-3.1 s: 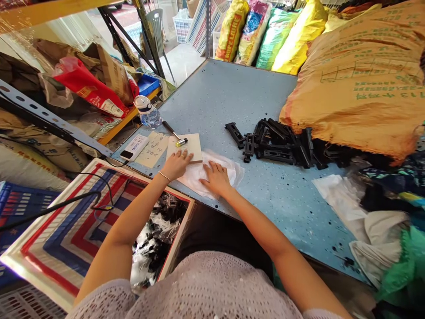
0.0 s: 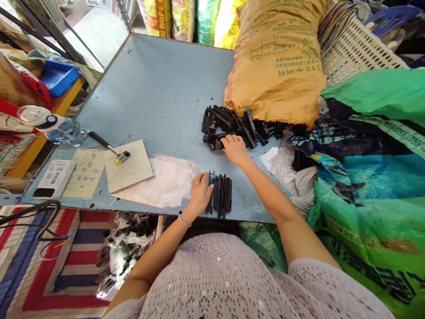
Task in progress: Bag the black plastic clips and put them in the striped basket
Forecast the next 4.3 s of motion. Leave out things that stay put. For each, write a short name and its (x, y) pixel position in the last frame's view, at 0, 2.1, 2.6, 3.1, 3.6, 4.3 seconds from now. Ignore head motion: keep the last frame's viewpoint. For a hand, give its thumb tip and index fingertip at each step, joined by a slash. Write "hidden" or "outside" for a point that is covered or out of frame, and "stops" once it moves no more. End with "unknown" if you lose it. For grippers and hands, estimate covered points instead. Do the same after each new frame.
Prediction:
black plastic clip: hidden (213, 128) (200, 148) (186, 166) (199, 187) (205, 181)
black plastic clip: hidden (194, 181) (211, 186) stops
black plastic clip: (216, 140) (224, 187) stops
black plastic clip: (213, 193) (219, 189) (219, 189) (219, 189) (233, 191) (247, 184)
black plastic clip: (225, 195) (225, 195) (225, 195) (225, 195) (242, 191) (255, 188)
left hand: (214, 185)/(209, 171) (200, 182)/(192, 167) (198, 161)/(191, 151) (189, 161)/(192, 163) (199, 183)/(202, 175) (180, 185)/(174, 173)
right hand: (225, 146)/(221, 141) (207, 155)/(209, 159) (205, 163)/(207, 163) (194, 165)/(199, 173) (230, 190)/(225, 183) (209, 192)/(206, 187)

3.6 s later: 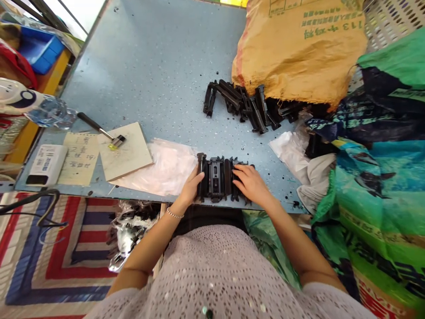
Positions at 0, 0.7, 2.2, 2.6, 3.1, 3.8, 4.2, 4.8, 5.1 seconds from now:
black plastic clip: (202, 176) (209, 171) (183, 152) (171, 158) (166, 160) (175, 153) (180, 153) (178, 158) (184, 181)
black plastic clip: (239, 181) (246, 174) stops
black plastic clip: (249, 181) (260, 176) stops
left hand: (202, 173)/(204, 164) (181, 174)/(173, 161) (165, 165)/(166, 169) (163, 165)/(165, 167) (164, 174)/(155, 169) (139, 166)/(140, 160) (163, 182)/(165, 183) (148, 175)/(157, 169) (156, 173)/(159, 154)
right hand: (235, 180)/(230, 172) (213, 182)/(209, 177) (196, 163)/(188, 161) (186, 166)/(177, 166) (182, 168)/(173, 168) (186, 165)/(177, 162) (187, 167)/(181, 163) (191, 171)/(186, 168) (202, 186)/(190, 192)

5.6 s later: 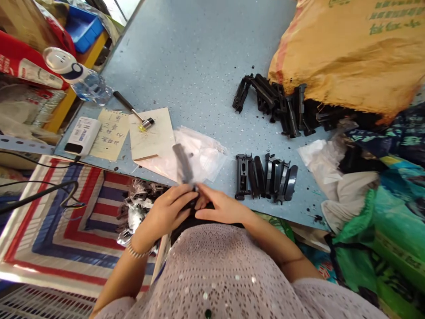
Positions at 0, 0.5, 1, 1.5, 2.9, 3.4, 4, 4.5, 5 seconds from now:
black plastic clip: (244, 176) (243, 177) (230, 160) (214, 148) (215, 156) (219, 147) hidden hidden hidden
black plastic clip: (257, 176) (257, 176) (257, 176) (257, 176) (257, 176) (257, 176) (257, 176) (233, 155) (202, 151)
clear plastic bag: (185, 165) (149, 217) hidden hidden hidden hidden hidden hidden hidden
clear plastic bag: hidden hidden hidden (194, 158) (208, 143) (219, 145) (143, 206) hidden hidden
left hand: (184, 209)/(197, 195) (169, 208)/(166, 211) (193, 158)/(191, 161) (198, 154)/(195, 163) (202, 165)/(204, 165) (212, 166)/(214, 166) (151, 211)/(148, 213) (181, 178)/(182, 179) (184, 165)/(176, 164)
right hand: (201, 210)/(192, 191) (254, 171)/(237, 162) (238, 170)/(234, 164) (220, 160)/(214, 160) (223, 158)/(217, 165) (222, 156)/(223, 151) (259, 163)/(243, 160) (242, 169)/(241, 160) (213, 165)/(207, 162)

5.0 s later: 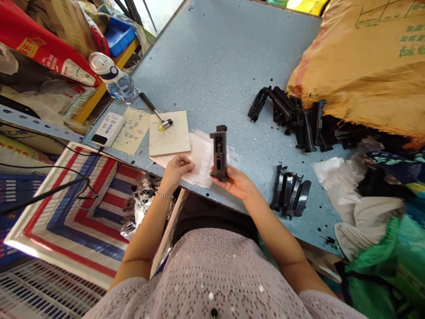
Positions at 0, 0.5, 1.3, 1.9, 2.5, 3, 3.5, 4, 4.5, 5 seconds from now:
black plastic clip: (220, 154) (218, 154) (206, 163) hidden hidden hidden hidden hidden hidden hidden
black plastic clip: (282, 190) (282, 190) (282, 190) (284, 190) (260, 174) (216, 156) (205, 183) (211, 176) hidden hidden
black plastic clip: (299, 198) (299, 198) (299, 198) (299, 198) (299, 198) (299, 198) (299, 198) (299, 198) (299, 198) (255, 168)
clear plastic bag: hidden hidden hidden hidden hidden (197, 161) (203, 161) (201, 172) hidden hidden
left hand: (196, 166)/(188, 164) (189, 165)/(196, 160) (204, 191)/(220, 180) unknown
right hand: (224, 169)/(218, 165) (224, 170)/(220, 166) (211, 179)/(211, 180) (291, 188)/(291, 185) (259, 184)/(256, 174) (214, 167)/(211, 162) (210, 188)/(208, 178) (209, 201)/(204, 189) (309, 193)/(293, 180) (256, 177)/(247, 171)

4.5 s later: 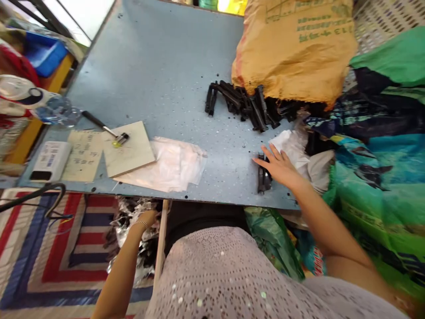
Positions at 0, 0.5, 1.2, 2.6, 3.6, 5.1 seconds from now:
black plastic clip: (264, 174) (211, 158) (167, 178) hidden hidden hidden
black plastic clip: hidden hidden hidden hidden (212, 141) (223, 172)
black plastic clip: hidden hidden hidden hidden (244, 132) (213, 166)
clear plastic bag: hidden hidden (172, 163) (141, 215) hidden hidden
right hand: (270, 167)/(256, 160) (221, 167)/(214, 164) (184, 178)/(181, 183) (208, 153)/(204, 151) (215, 151)/(209, 165) (218, 151)/(215, 146)

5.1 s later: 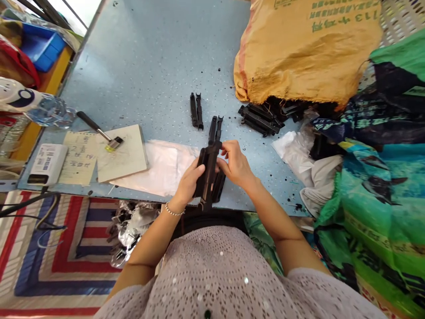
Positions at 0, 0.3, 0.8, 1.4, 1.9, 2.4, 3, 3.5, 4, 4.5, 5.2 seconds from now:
black plastic clip: (218, 185) (218, 185) (218, 185) (218, 185) (218, 185) (218, 185) (218, 185) (218, 185) (218, 185) (218, 185) (262, 174)
black plastic clip: (208, 175) (202, 179) (196, 170) (218, 188) (218, 188) (218, 188) (218, 188) (218, 188) (218, 188) (218, 188) (248, 168)
black plastic clip: (215, 130) (215, 130) (215, 130) (198, 167) (191, 165) (203, 186) (203, 186) (203, 186) (203, 186) (203, 186) (234, 173)
black plastic clip: (197, 111) (197, 111) (197, 111) (197, 111) (197, 111) (187, 127) (180, 166) (198, 176) (192, 177) (192, 177) (221, 174)
black plastic clip: (256, 123) (256, 123) (256, 123) (256, 123) (256, 123) (256, 123) (256, 123) (255, 118) (204, 169) (187, 173) (204, 189)
left hand: (205, 163)/(213, 158) (203, 172)/(217, 169) (202, 165)/(199, 161) (201, 157)/(204, 154) (198, 159)/(198, 151) (188, 151)/(190, 144) (189, 153)/(191, 154) (204, 179)/(192, 161) (202, 166)/(209, 160) (180, 160)/(190, 166) (206, 176)/(218, 182)
right hand: (214, 157)/(212, 151) (214, 158)/(212, 157) (207, 166)/(207, 172) (204, 151)/(208, 152) (200, 171)/(205, 176) (194, 136)/(194, 129) (191, 175)/(199, 178) (256, 116)/(256, 114) (216, 158)/(210, 159) (192, 193)/(198, 194) (240, 179)/(228, 166)

